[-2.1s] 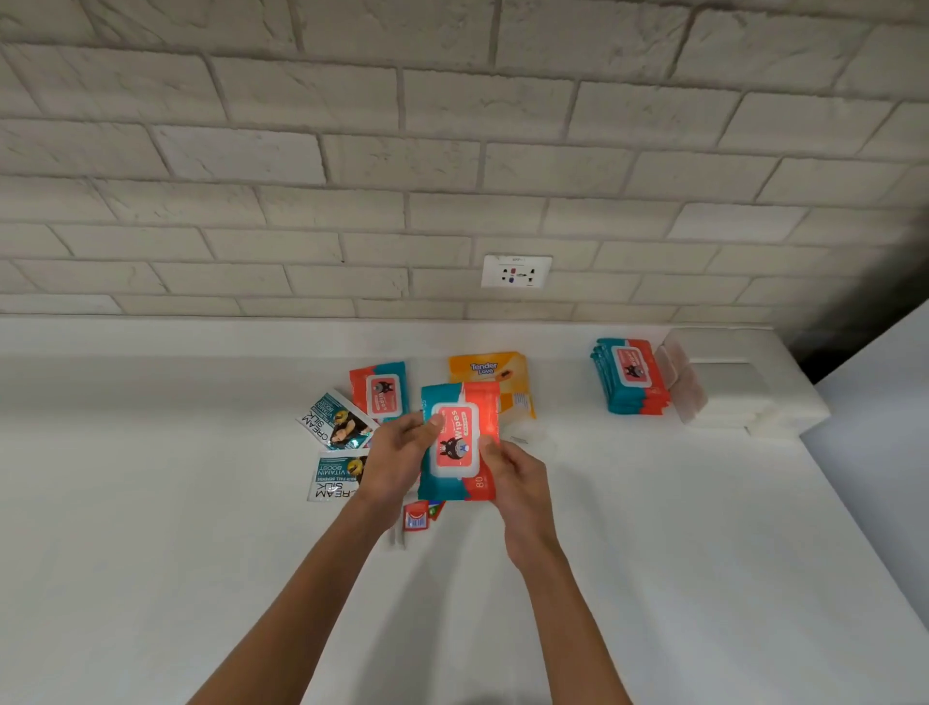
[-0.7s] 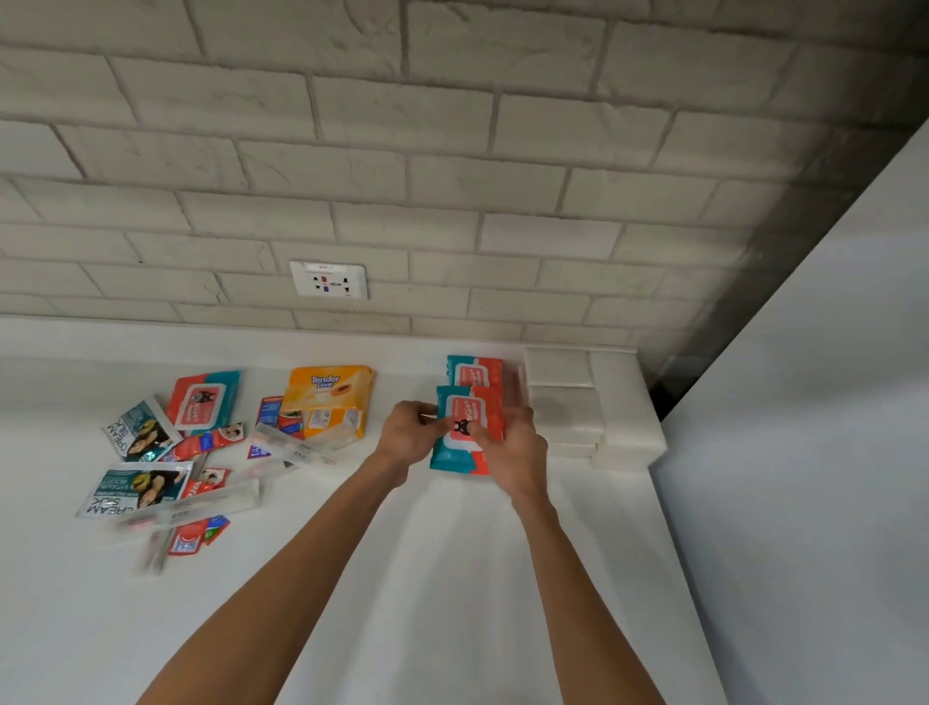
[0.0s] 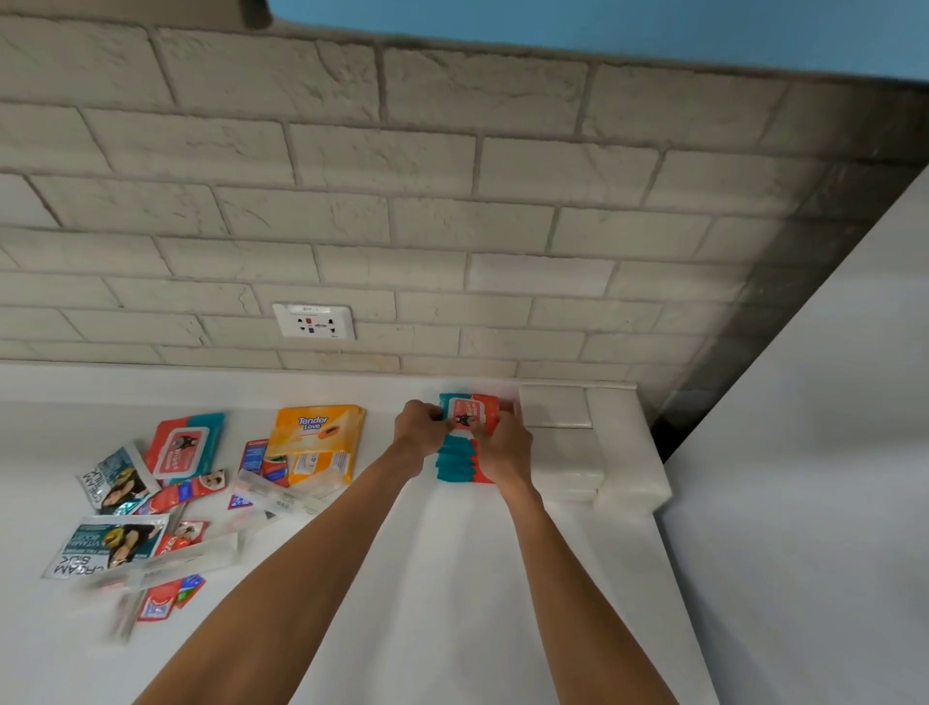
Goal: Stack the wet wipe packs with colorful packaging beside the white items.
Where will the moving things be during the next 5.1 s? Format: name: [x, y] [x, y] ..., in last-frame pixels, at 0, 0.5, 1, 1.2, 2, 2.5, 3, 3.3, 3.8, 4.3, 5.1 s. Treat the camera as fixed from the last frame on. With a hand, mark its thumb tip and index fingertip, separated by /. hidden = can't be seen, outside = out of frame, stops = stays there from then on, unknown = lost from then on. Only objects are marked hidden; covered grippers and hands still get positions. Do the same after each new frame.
teal and red wet wipe pack: [183, 448] [183, 448] [183, 448] [183, 448] [183, 448] [183, 448] [183, 448] [183, 448] [183, 445] [204, 448] [208, 479]
left hand: [455, 415]/[453, 423] [453, 415]/[450, 412] [451, 418]/[452, 413] [450, 424]/[456, 421] [451, 429]/[454, 423] [423, 434]/[411, 410] [247, 476]/[251, 462] [132, 486]/[148, 480] [112, 447]/[123, 449] [142, 449]/[136, 445] [147, 462]/[157, 454]
right hand: [473, 414]/[482, 411] [490, 403]/[482, 406] [486, 407]/[480, 405] [493, 406]/[483, 405] [500, 403]/[487, 399] [466, 421]/[477, 395] [335, 458]/[347, 441] [228, 478]/[238, 470] [164, 449]/[186, 441] [172, 456]/[193, 449] [160, 455]/[182, 441]

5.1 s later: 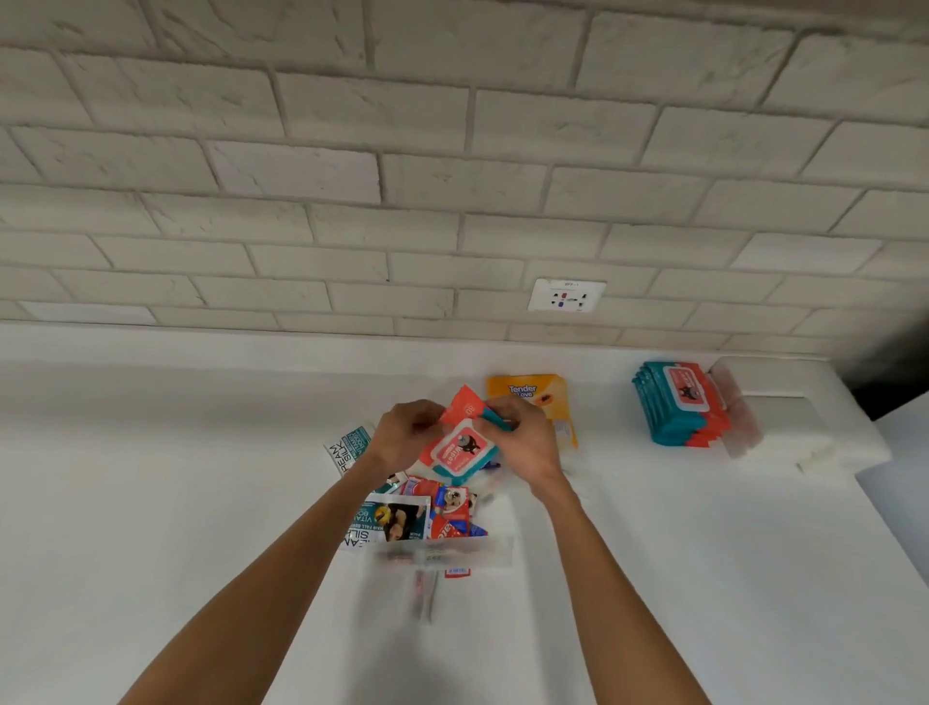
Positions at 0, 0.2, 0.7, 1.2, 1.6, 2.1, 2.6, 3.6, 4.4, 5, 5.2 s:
teal and red wet wipe pack: [463, 442] [483, 463] [567, 479] [674, 457] [697, 446] [696, 388] [678, 376] [688, 378] stops
left hand: [446, 426]/[447, 419] [479, 444]/[478, 435] [544, 422]/[536, 417] [682, 457]/[643, 454] [721, 446]/[692, 433] [712, 396]/[697, 394] [695, 379]/[674, 380] [701, 396]/[684, 366] [699, 405]/[680, 371] [663, 420]/[642, 399] [619, 437]/[605, 418]
right hand: [473, 420]/[483, 407] [482, 453]/[500, 425] [585, 470]/[608, 461] [722, 455]/[735, 455] [756, 448]/[760, 444] [750, 395]/[756, 387] [727, 378]/[722, 375] [731, 373]/[718, 359] [732, 374]/[725, 349] [705, 409]/[703, 388] [671, 432]/[670, 414]

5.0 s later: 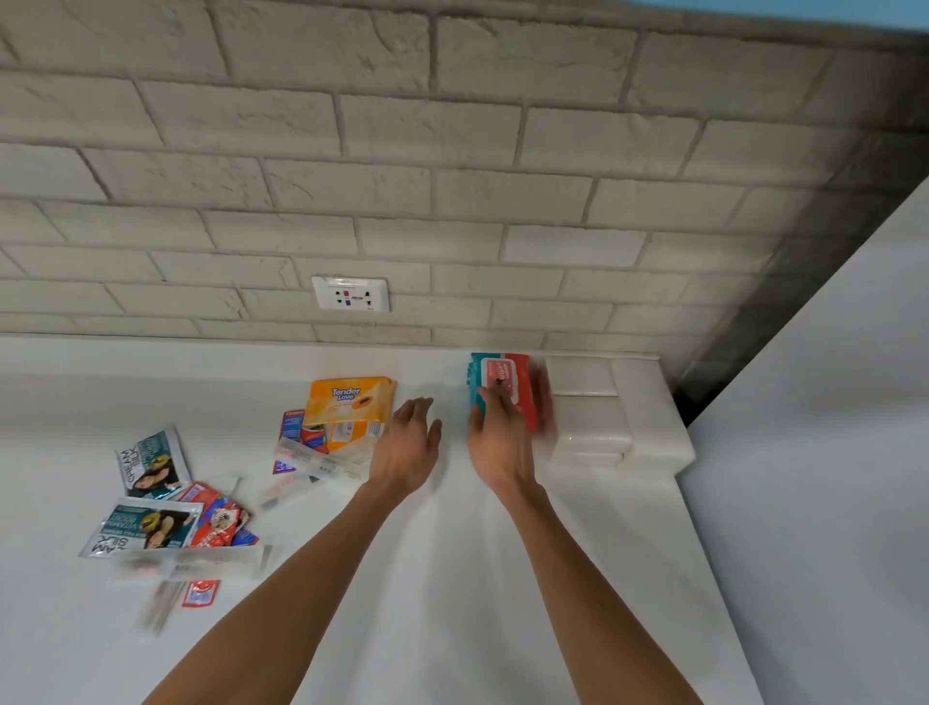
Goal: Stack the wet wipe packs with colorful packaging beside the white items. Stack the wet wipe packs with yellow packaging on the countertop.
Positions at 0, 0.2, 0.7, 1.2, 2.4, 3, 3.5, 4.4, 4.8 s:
yellow wet wipe pack: [348, 400] [348, 400] [348, 400] [348, 400] [384, 429] [390, 420] [403, 423] [411, 415] [409, 417]
yellow wet wipe pack: [350, 433] [350, 433] [350, 433] [350, 433] [356, 411] [359, 424] [346, 420] stops
left hand: [437, 420]/[429, 399] [387, 438]/[383, 419] [313, 451]/[318, 433] [328, 428]/[331, 411] [370, 444]/[368, 410] [371, 442]/[362, 405] [364, 434]/[356, 403] [413, 438]/[410, 405] [413, 440]/[409, 405]
right hand: [478, 408]/[486, 387] [436, 433]/[446, 414] [376, 451]/[388, 439] [376, 402]/[389, 396] [406, 433]/[411, 426] [384, 446]/[391, 418] [403, 439]/[419, 414] [426, 435]/[439, 400] [423, 437]/[440, 402]

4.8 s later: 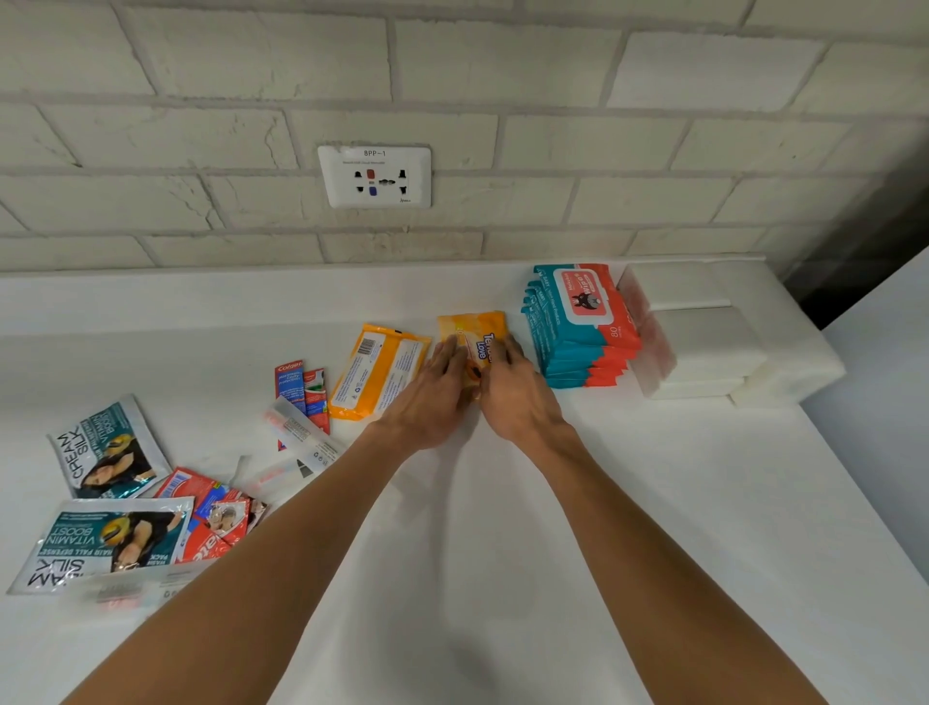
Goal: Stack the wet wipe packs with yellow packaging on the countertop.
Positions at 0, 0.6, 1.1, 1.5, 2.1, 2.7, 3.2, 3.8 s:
yellow wet wipe pack: [475, 350] [474, 350] [471, 351] [469, 347] [483, 329] stops
yellow wet wipe pack: [379, 374] [379, 374] [379, 374] [371, 368] [381, 363] [342, 348] [347, 373] [466, 343]
left hand: [475, 384]/[461, 340] [475, 382]/[461, 341] [465, 380]/[457, 343] [423, 370]/[425, 345] [376, 394]/[363, 375] [346, 355]/[369, 376] [321, 380]/[344, 380] [439, 372]/[427, 358]
right hand: [481, 381]/[498, 334] [484, 383]/[501, 339] [486, 390]/[493, 359] [464, 365]/[469, 345] [404, 389]/[412, 390] [344, 386]/[334, 379] [358, 423]/[359, 394] [499, 362]/[500, 341]

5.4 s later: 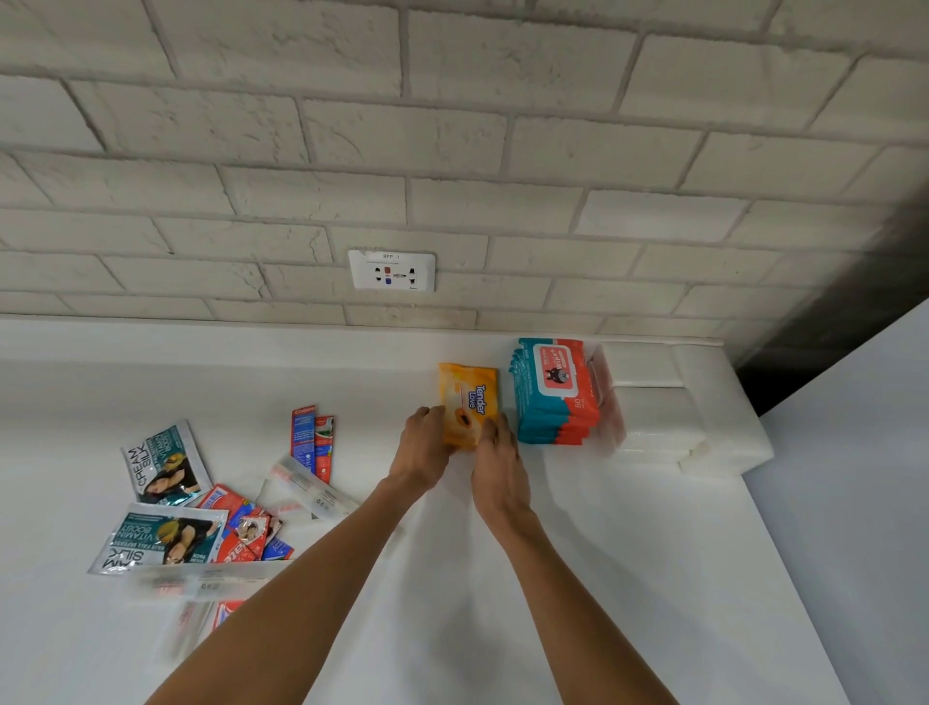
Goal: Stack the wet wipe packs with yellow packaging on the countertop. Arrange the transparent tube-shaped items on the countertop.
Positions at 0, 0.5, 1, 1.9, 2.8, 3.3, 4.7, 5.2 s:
transparent toothbrush tube: [330, 499] [330, 499] [330, 499] [330, 499] [309, 512] [273, 547] [390, 438] [399, 427]
left hand: [464, 443]/[452, 422] [466, 438]/[457, 421] [471, 441]/[459, 422] [353, 476]/[350, 446] [246, 552]/[257, 540] [281, 514]/[295, 528] [389, 454]/[387, 442] [393, 450]/[389, 421]
right hand: [474, 454]/[490, 414] [476, 445]/[491, 409] [485, 444]/[483, 419] [404, 481]/[414, 449] [350, 555]/[358, 544] [303, 588]/[292, 578] [398, 454]/[406, 443] [419, 441]/[413, 432]

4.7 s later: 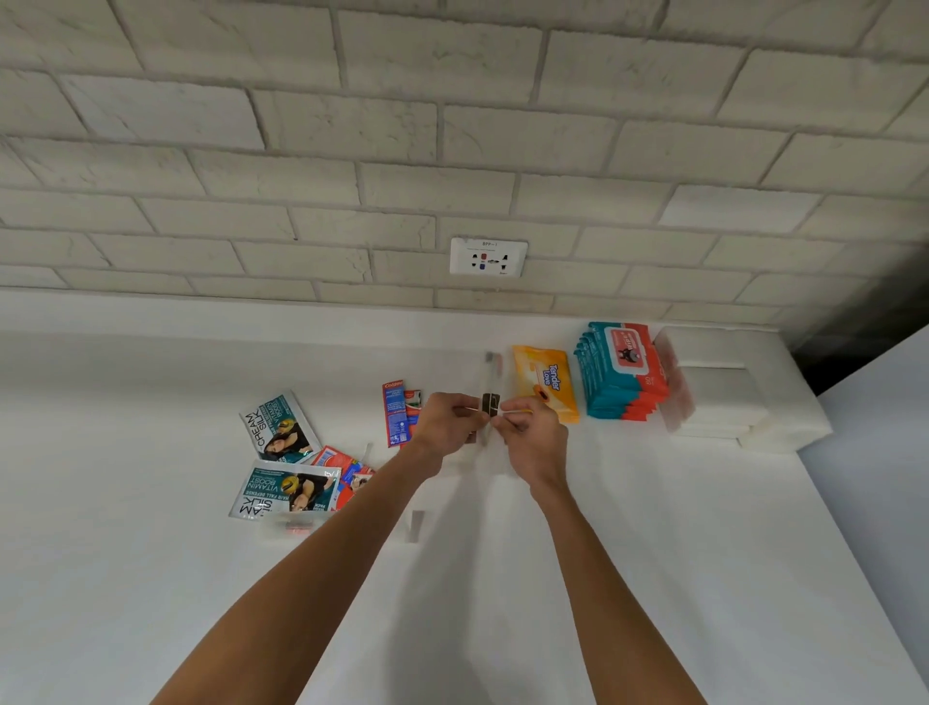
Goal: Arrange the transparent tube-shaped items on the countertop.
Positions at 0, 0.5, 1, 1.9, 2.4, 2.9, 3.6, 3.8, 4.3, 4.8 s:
transparent toothbrush tube: [443, 467] [443, 467] [443, 467] [443, 467] [443, 467] [443, 467] [424, 487] [431, 487] [440, 461] [454, 440]
left hand: [487, 420]/[481, 411] [480, 420]/[473, 395] [480, 428]/[477, 389] [488, 434]/[486, 391] [484, 430]/[481, 389] [414, 447]/[417, 446] [417, 491]/[417, 465] [408, 480]/[409, 462] [414, 442]/[408, 420] [449, 434]/[436, 446]
right hand: [496, 420]/[503, 411] [502, 413]/[496, 405] [485, 421]/[490, 402] [493, 429]/[496, 390] [494, 424]/[495, 392] [468, 451]/[467, 440] [431, 488]/[435, 476] [442, 485]/[445, 478] [450, 474]/[452, 467] [449, 449]/[457, 453]

